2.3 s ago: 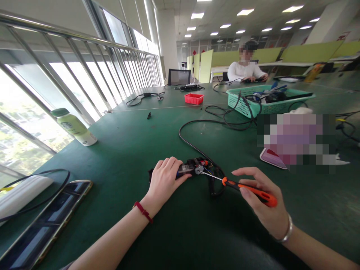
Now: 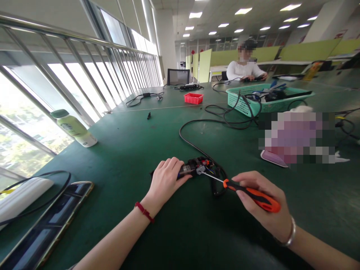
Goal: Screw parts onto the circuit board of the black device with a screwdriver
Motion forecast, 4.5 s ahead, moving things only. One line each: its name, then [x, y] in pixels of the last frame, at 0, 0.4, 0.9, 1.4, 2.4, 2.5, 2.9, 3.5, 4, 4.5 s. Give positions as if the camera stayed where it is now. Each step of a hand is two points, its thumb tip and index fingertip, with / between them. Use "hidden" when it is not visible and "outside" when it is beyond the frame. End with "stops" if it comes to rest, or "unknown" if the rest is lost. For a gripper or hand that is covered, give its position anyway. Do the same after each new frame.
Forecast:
orange and black screwdriver: [243, 191] [243, 191] [243, 187] [243, 188] [242, 190] [243, 189] [241, 185] [243, 187] [242, 181] [242, 184]
right hand: [238, 192]/[236, 183] [237, 192]/[234, 182] [241, 187]/[237, 179] [238, 187]/[235, 181] [239, 191]/[246, 162] [237, 191]/[239, 169] [239, 193]/[243, 167] [238, 192]/[242, 165] [238, 190]/[242, 168] [239, 189]/[242, 173]

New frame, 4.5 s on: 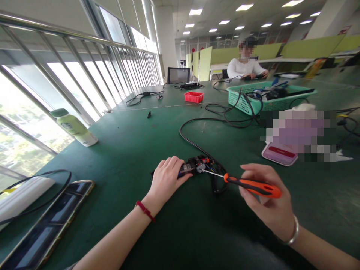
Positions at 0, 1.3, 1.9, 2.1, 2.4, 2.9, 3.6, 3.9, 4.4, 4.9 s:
orange and black screwdriver: [244, 183] [244, 188] [243, 191] [244, 189] [242, 193] [242, 191] [249, 183] [249, 183] [249, 183] [246, 175]
right hand: [241, 188]/[243, 171] [242, 188]/[245, 165] [240, 193]/[244, 170] [240, 189]/[238, 183] [238, 193]/[240, 170] [239, 192]/[242, 170] [247, 180]/[241, 181] [246, 179]/[241, 181] [247, 179]/[241, 181] [242, 181]/[251, 163]

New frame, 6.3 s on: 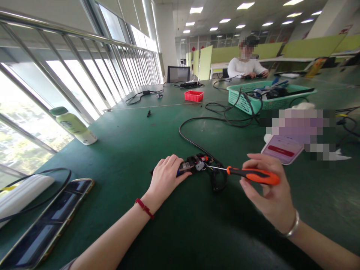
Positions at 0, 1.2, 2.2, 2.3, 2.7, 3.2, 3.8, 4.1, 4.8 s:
orange and black screwdriver: [244, 173] [244, 182] [244, 182] [245, 182] [244, 181] [245, 176] [244, 183] [244, 181] [244, 179]
right hand: [242, 179]/[247, 164] [241, 180]/[240, 174] [241, 180]/[246, 166] [241, 179]/[243, 172] [242, 179]/[253, 156] [241, 181]/[250, 161] [240, 182]/[255, 155] [239, 181]/[240, 166] [240, 179]/[245, 161]

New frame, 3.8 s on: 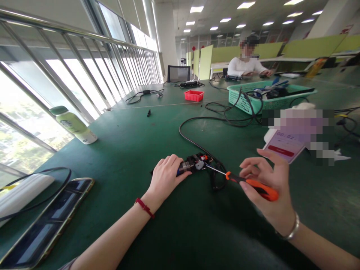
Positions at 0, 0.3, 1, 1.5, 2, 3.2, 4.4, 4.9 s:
orange and black screwdriver: [244, 182] [244, 181] [244, 178] [242, 174] [243, 175] [243, 169] [243, 175] [244, 171]
right hand: [240, 182]/[255, 154] [239, 180]/[240, 166] [240, 179]/[245, 161] [239, 181]/[242, 164] [240, 178]/[243, 165] [239, 178]/[244, 160] [249, 171]/[245, 169] [247, 170]/[251, 161]

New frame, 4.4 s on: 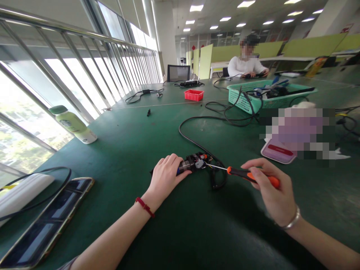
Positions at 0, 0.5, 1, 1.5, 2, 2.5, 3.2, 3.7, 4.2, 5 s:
orange and black screwdriver: [244, 174] [244, 170] [244, 170] [245, 173] [245, 172] [244, 166] [245, 168] [245, 172] [243, 166] [244, 173]
right hand: [249, 170]/[246, 168] [247, 169]/[251, 160] [247, 171]/[251, 162] [248, 170]/[250, 163] [255, 166]/[248, 168] [252, 169]/[255, 157] [251, 171]/[256, 157] [249, 170]/[252, 158] [250, 171]/[258, 155] [250, 173]/[251, 163]

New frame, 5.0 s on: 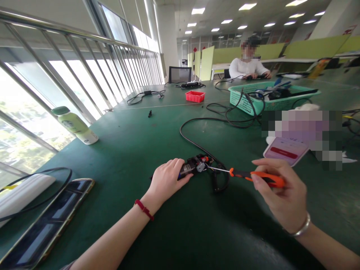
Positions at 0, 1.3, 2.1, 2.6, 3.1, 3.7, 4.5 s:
right hand: [253, 176]/[254, 166] [252, 175]/[258, 160] [253, 175]/[258, 162] [251, 176]/[246, 173] [251, 183]/[243, 178] [249, 181]/[247, 171] [248, 183]/[251, 169]

